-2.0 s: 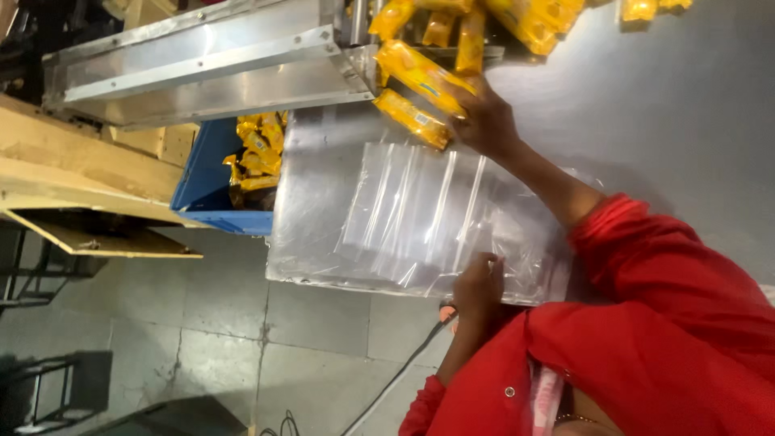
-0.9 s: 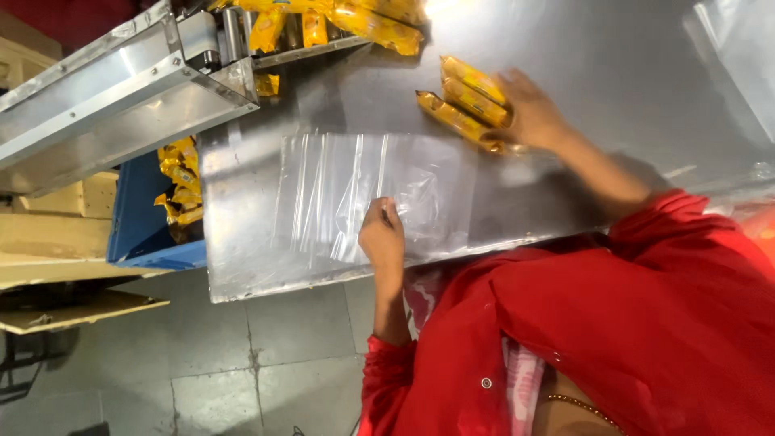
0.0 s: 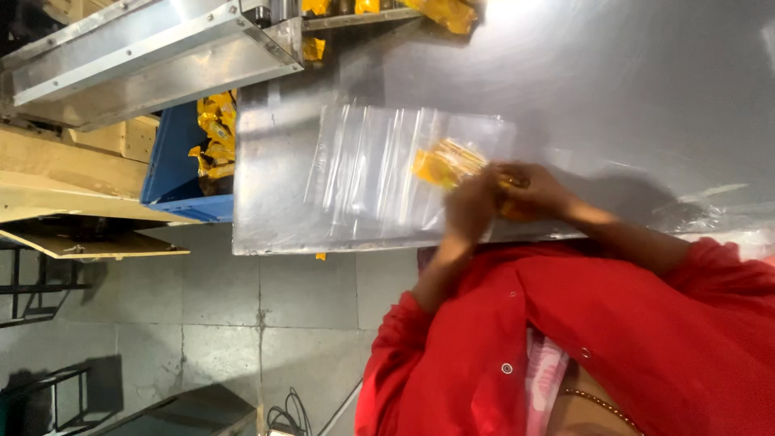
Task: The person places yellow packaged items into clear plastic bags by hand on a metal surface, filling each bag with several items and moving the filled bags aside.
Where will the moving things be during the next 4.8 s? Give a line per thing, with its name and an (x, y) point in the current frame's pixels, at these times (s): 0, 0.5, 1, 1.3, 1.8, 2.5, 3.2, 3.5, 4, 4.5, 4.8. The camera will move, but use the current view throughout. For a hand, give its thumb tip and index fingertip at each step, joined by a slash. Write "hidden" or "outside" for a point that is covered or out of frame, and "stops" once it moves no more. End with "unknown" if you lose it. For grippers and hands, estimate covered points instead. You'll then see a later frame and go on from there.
clear plastic bag: (430, 170) (446, 118) (396, 159) (403, 162) (401, 135) (410, 159) (405, 156) (408, 158) (400, 152) stops
bunch of yellow packets: (460, 170) (447, 118) (394, 159) (394, 151) (392, 122) (394, 143) (393, 141) (396, 143) (389, 138) (390, 128) (392, 128)
bunch of yellow packets: hidden hidden hidden hidden hidden (470, 9) (505, 53) (502, 24) (527, 92) (529, 97) (533, 105)
left hand: (487, 174)/(489, 168) (463, 210)/(470, 201) (461, 225)/(450, 204) (400, 222)/(403, 213) (409, 213)/(416, 211) (418, 217)/(420, 222) (414, 209)/(407, 213) (412, 212)/(411, 214) (408, 206)/(403, 208) (408, 198)/(382, 184) (408, 193)/(401, 180)
right hand: (500, 191)/(490, 177) (484, 159)/(480, 152) (418, 187)/(411, 173) (417, 187)/(413, 163) (421, 218)/(403, 200) (463, 43)/outside (532, 69)/(517, 48) (526, 50)/(511, 8) (562, 126)/(538, 83) (540, 137)/(545, 74) (546, 131)/(544, 89)

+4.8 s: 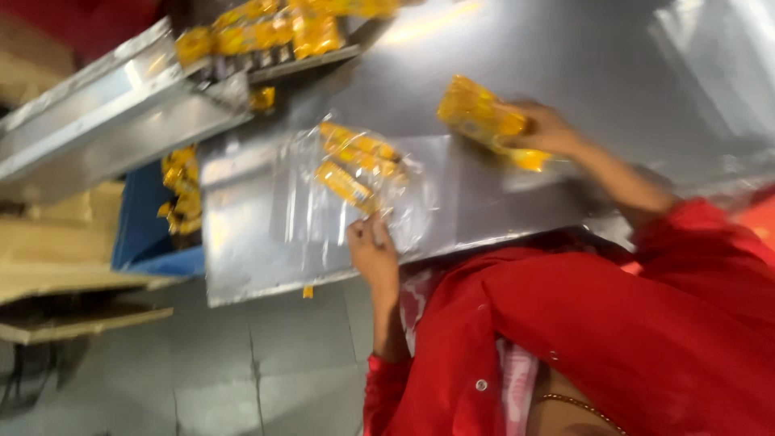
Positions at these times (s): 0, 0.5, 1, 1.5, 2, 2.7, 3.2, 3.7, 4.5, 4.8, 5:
clear plastic bag: (369, 179) (367, 177) (394, 188) (395, 194) (385, 197) (372, 198) (377, 197) (372, 190) (372, 189) (359, 181) (357, 180)
bunch of yellow packets: (357, 163) (352, 167) (370, 167) (375, 165) (382, 173) (368, 173) (372, 173) (366, 167) (368, 166) (353, 154) (351, 153)
bunch of yellow packets: (487, 121) (464, 197) (378, 215) (372, 217) (369, 223) (359, 223) (358, 220) (355, 213) (356, 211) (337, 195) (336, 196)
bunch of yellow packets: hidden hidden hidden hidden hidden (471, 44) (490, 44) (491, 85) (454, 106) (493, 75) (496, 75)
yellow packet: hidden hidden hidden hidden hidden outside outside (540, 21) stops
left hand: (383, 223)/(375, 212) (421, 196)/(425, 177) (495, 216)/(502, 205) (472, 237)/(471, 223) (416, 236)/(417, 241) (405, 238)/(405, 242) (401, 229)/(400, 229) (399, 219)/(398, 216) (396, 217)/(397, 210) (366, 206)/(368, 201) (366, 212)/(372, 210)
right hand: (503, 144)/(495, 105) (474, 208)/(454, 179) (429, 225)/(408, 187) (420, 245)/(386, 216) (363, 1)/outside (463, 45)/(470, 21) (492, 31)/outside (547, 104)/(557, 65) (478, 123)/(467, 87) (515, 109)/(519, 55) (516, 106)/(522, 52)

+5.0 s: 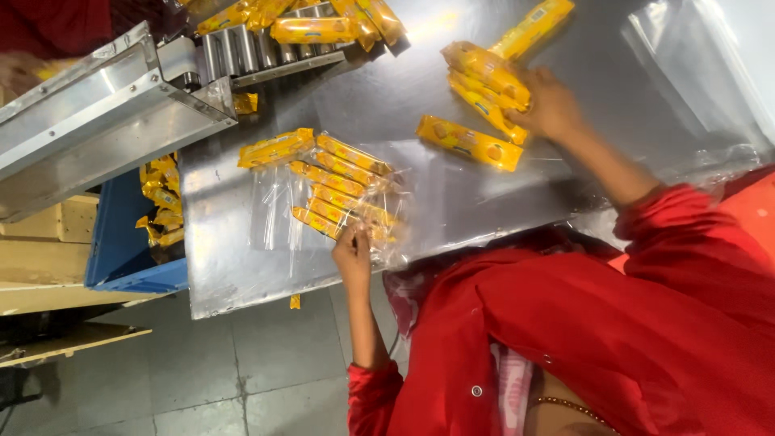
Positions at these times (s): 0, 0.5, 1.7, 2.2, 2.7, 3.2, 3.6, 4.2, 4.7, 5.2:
clear plastic bag: (351, 194) (350, 205) (363, 202) stops
bunch of yellow packets: (329, 211) (329, 224) (310, 207) (307, 213) (317, 202) (312, 205) (319, 207) stops
bunch of yellow packets: (487, 87) (492, 108) (385, 226) (385, 231) (408, 224) (404, 228) (412, 230) (414, 234) (414, 232) (409, 231)
bunch of yellow packets: (470, 143) (470, 143) (470, 143) (470, 143) (485, 67) (505, 40) (501, 4) outside (437, 49) (448, 50)
left hand: (361, 227)/(366, 224) (364, 248)/(365, 239) (464, 243)/(467, 233) (447, 252)/(449, 250) (378, 242)/(376, 228) (377, 238)/(374, 228) (384, 236)/(381, 229) (388, 241)/(385, 231) (387, 239)/(383, 230) (381, 241)/(378, 228)
right hand: (508, 118)/(513, 65) (512, 130)/(524, 81) (412, 253)/(397, 235) (415, 258)/(403, 248) (497, 100)/(499, 65) (508, 78)/(505, 42) (524, 46)/(522, 12) (433, 13)/outside (468, 82)/(451, 48) (462, 97)/(463, 48)

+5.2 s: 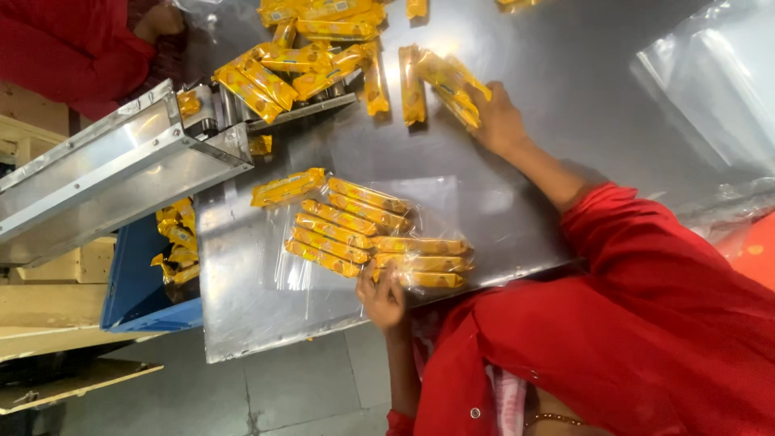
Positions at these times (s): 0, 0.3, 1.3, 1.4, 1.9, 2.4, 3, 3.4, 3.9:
clear plastic bag: (375, 236) (375, 239) (372, 243) (374, 241) (365, 247) (366, 240) (350, 238) (347, 231) (340, 229)
bunch of yellow packets: (358, 208) (358, 209) (362, 218) (362, 215) (355, 221) (349, 218) (336, 209) (332, 204) (326, 203)
bunch of yellow packets: (329, 245) (329, 245) (332, 251) (331, 248) (328, 256) (327, 253) (307, 239) (304, 235) (299, 234)
bunch of yellow packets: (421, 262) (421, 262) (392, 266) (391, 264) (386, 268) (389, 258) (369, 266) (360, 258) (355, 254)
bunch of yellow packets: (455, 87) (484, 126) (487, 286) (476, 281) (471, 284) (459, 256) (450, 241) (438, 241) (425, 234)
left hand: (395, 273)/(391, 260) (394, 274)/(391, 263) (436, 253)/(438, 242) (444, 256)/(450, 246) (434, 261)/(436, 257) (440, 260)/(437, 242) (421, 240)/(381, 216) (419, 244)/(374, 227) (414, 237)/(376, 225)
right hand: (470, 129)/(469, 83) (496, 150)/(507, 108) (523, 282)/(498, 272) (505, 280)/(478, 268) (515, 275)/(494, 281) (492, 252)/(468, 240) (475, 215)/(459, 220) (474, 234)/(456, 217) (454, 224)/(440, 203)

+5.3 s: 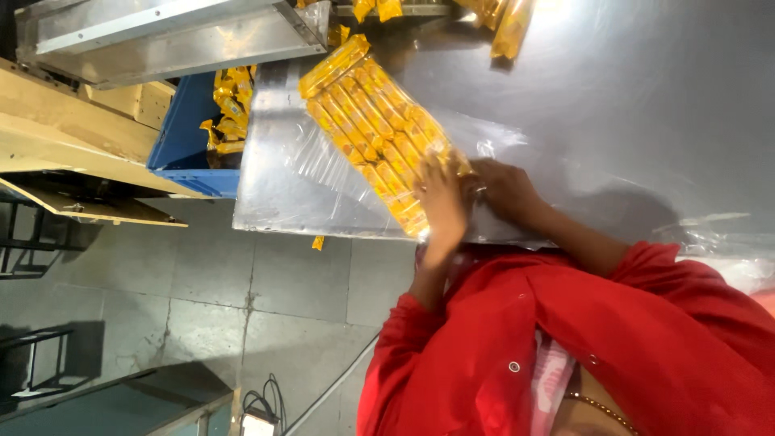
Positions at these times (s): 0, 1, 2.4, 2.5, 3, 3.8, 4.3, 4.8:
clear plastic bag: (387, 145) outside hidden hidden hidden hidden hidden hidden
yellow packet: (334, 65) (334, 65) (334, 65) (334, 65) (334, 65) (321, 57) (439, 66) (439, 66)
clear plastic bag: hidden (455, 174) (452, 172) (455, 169) (439, 163) (420, 185) (419, 181) (415, 187)
left hand: (475, 184)/(452, 149) (459, 180)/(441, 148) (455, 176)/(455, 163) (463, 178)/(464, 168) (467, 188)/(473, 189) (441, 207)/(427, 208) (436, 211)/(430, 213) (428, 211)/(420, 213)
right hand: (472, 184)/(470, 161) outside (501, 172)/(495, 163) (502, 175)/(494, 171) (479, 187)/(499, 196) (359, 70)/(341, 54) outside (463, 5)/outside

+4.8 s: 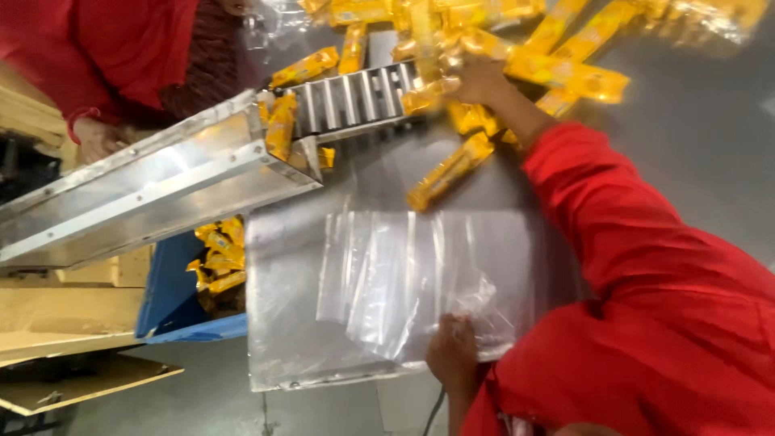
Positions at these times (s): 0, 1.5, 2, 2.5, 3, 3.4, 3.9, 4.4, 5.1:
clear plastic bag: (442, 291) (445, 284) (450, 276) (454, 271) (451, 271) (440, 268) (466, 249) (481, 243) (452, 248)
bunch of yellow packets: (470, 111) (488, 149) (504, 148) (488, 163) (504, 186) (532, 288) (506, 265) (502, 251) (446, 231)
left hand: (466, 318)/(457, 320) (459, 306)/(455, 304) (459, 300)/(452, 291) (464, 292)/(461, 283) (463, 289)/(459, 281) (447, 283)/(456, 277) (526, 314)/(527, 298) (448, 304)/(454, 289) (476, 306)/(480, 287)
right hand: (441, 103)/(446, 67) (505, 186)/(513, 130) (508, 180)/(512, 132) (502, 201)/(493, 167) (541, 211)/(517, 170) (562, 302)/(526, 274) (552, 277)/(521, 267) (511, 307)/(521, 265) (502, 294)/(480, 287)

